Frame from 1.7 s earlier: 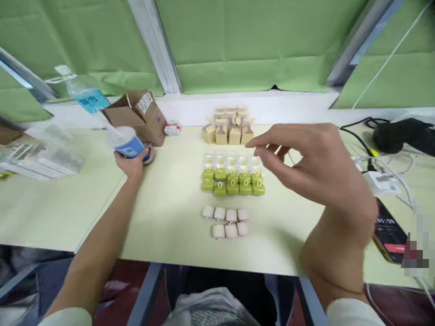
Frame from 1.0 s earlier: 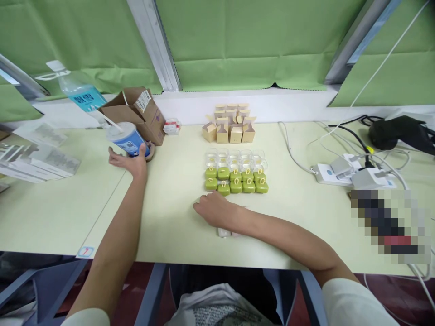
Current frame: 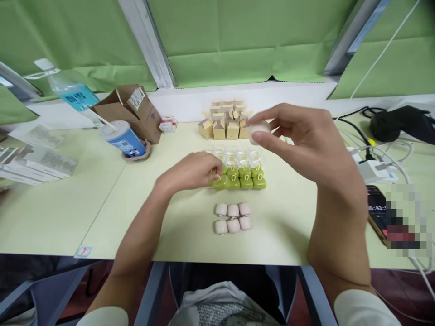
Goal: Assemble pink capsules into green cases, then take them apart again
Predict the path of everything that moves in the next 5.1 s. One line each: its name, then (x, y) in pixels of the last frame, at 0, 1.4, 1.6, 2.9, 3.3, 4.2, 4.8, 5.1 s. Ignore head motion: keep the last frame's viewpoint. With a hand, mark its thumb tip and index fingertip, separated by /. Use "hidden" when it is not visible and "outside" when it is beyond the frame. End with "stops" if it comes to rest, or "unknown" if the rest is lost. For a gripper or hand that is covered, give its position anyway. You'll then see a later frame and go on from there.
pale pink capsule: (259, 132) (220, 135) (220, 134) (223, 143) (223, 142) (224, 135) (216, 141) (214, 141)
green case with loop: (220, 182) (217, 144) (217, 144) (218, 148) (218, 145) (222, 136) (226, 141) (225, 140)
left hand: (215, 175)/(215, 179) (225, 152)/(222, 131) (227, 151)/(223, 131) (217, 150)/(221, 131) (215, 146)/(221, 130) (225, 144)/(221, 128) (227, 147)/(222, 131) (229, 148)/(224, 136)
right hand: (253, 136)/(248, 125) (224, 143)/(214, 130) (228, 138)/(215, 131) (229, 143)/(218, 144) (229, 142)/(215, 144) unknown

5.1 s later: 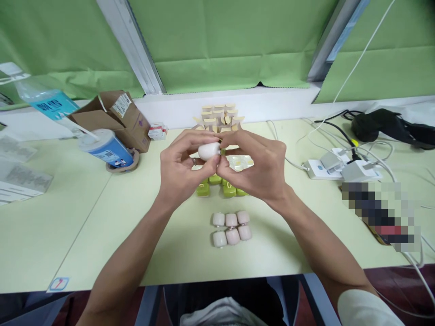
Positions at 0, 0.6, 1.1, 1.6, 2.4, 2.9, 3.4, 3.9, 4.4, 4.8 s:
pale pink capsule: (209, 150) (213, 149) (211, 146) (202, 150) (204, 141) (207, 146) (210, 146) hidden hidden hidden
green case with loop: (220, 148) (214, 142) (210, 144) (200, 148) (201, 141) (205, 147) (211, 149) (210, 148) (215, 184) (213, 190)
left hand: (226, 156)/(219, 144) (224, 158)/(221, 137) (222, 158)/(226, 133) (217, 160)/(217, 140) (217, 161)/(207, 127) (220, 162)/(211, 129) (222, 155)/(210, 133) (221, 158)/(216, 143) (197, 186)/(199, 186) (194, 184)/(198, 189)
right hand: (224, 158)/(215, 149) (225, 157)/(218, 149) (224, 157)/(219, 149) (217, 160)/(214, 154) (223, 148)/(205, 130) (221, 157)/(199, 141) (212, 161)/(201, 149) (211, 162)/(205, 139) (229, 185)/(212, 185) (225, 186)/(208, 189)

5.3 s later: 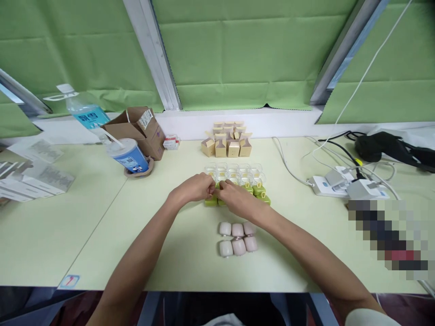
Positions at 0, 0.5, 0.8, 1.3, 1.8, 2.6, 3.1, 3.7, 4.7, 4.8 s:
left hand: (205, 196)/(209, 198) (205, 192)/(209, 196) (205, 191)/(208, 195) (205, 192)/(208, 194) (206, 190)/(209, 194) (206, 190)/(208, 195) (205, 184)/(208, 186) (205, 187)/(209, 184) (208, 190)/(209, 187) (207, 190)/(209, 188)
right hand: (231, 195)/(217, 196) (233, 194)/(226, 200) (231, 195)/(222, 196) (231, 190)/(224, 195) (230, 189)/(224, 195) (229, 189)/(224, 194) (230, 180)/(226, 184) (229, 184)/(226, 184) (225, 184)/(224, 186) (224, 183)/(224, 186)

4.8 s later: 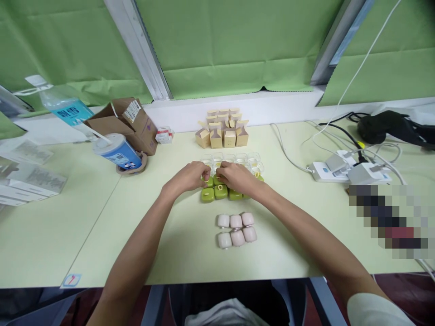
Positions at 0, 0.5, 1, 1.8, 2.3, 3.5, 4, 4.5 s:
green case with loop: (207, 182) (207, 183) (208, 183) (208, 182) (208, 182) (207, 190) stops
green case with loop: (219, 180) (219, 180) (219, 180) (220, 179) (220, 179) (221, 187) stops
left hand: (204, 185)/(205, 182) (203, 181)/(204, 181) (206, 180)/(206, 179) (206, 165)/(210, 158) (207, 166)/(211, 161) (202, 180)/(205, 182) (201, 191)/(203, 189) (200, 189)/(202, 195)
right hand: (221, 177)/(220, 179) (222, 175)/(221, 178) (222, 175)/(220, 177) (226, 162)/(218, 157) (226, 166)/(218, 164) (225, 178)/(218, 179) (224, 187)/(223, 190) (223, 183)/(223, 186)

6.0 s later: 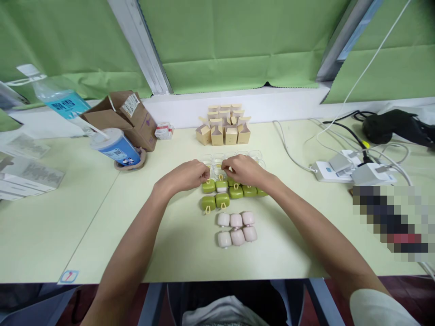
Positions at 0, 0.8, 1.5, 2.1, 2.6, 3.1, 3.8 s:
left hand: (202, 178)/(205, 184) (203, 164)/(206, 159) (204, 164)/(208, 163) (206, 165)/(212, 165) (207, 165)/(210, 164) (209, 177)/(208, 176) (209, 181)/(210, 183)
right hand: (229, 169)/(224, 172) (223, 166)/(218, 163) (224, 166)/(218, 167) (224, 174)/(220, 178) (222, 171)/(219, 173) (223, 173)/(220, 174) (221, 194)/(220, 192)

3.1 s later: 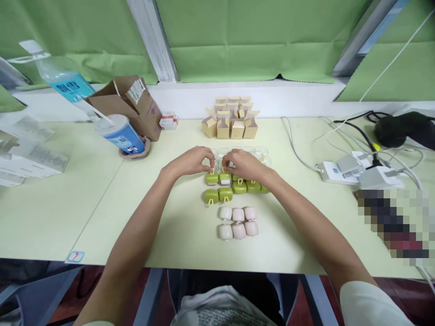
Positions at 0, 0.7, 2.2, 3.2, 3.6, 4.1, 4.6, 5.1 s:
left hand: (214, 170)/(213, 170) (214, 174)/(215, 176) (210, 196)/(213, 186) (209, 195)/(212, 183) (209, 193)/(212, 182) (203, 169)/(206, 168) (209, 159)/(216, 152) (211, 157)/(214, 159)
right hand: (228, 167)/(224, 168) (225, 188)/(224, 186) (231, 183)/(225, 187) (228, 168)/(224, 170) (228, 166)/(225, 169) (227, 165)/(225, 169) (229, 159)/(220, 152) (227, 160)/(221, 160)

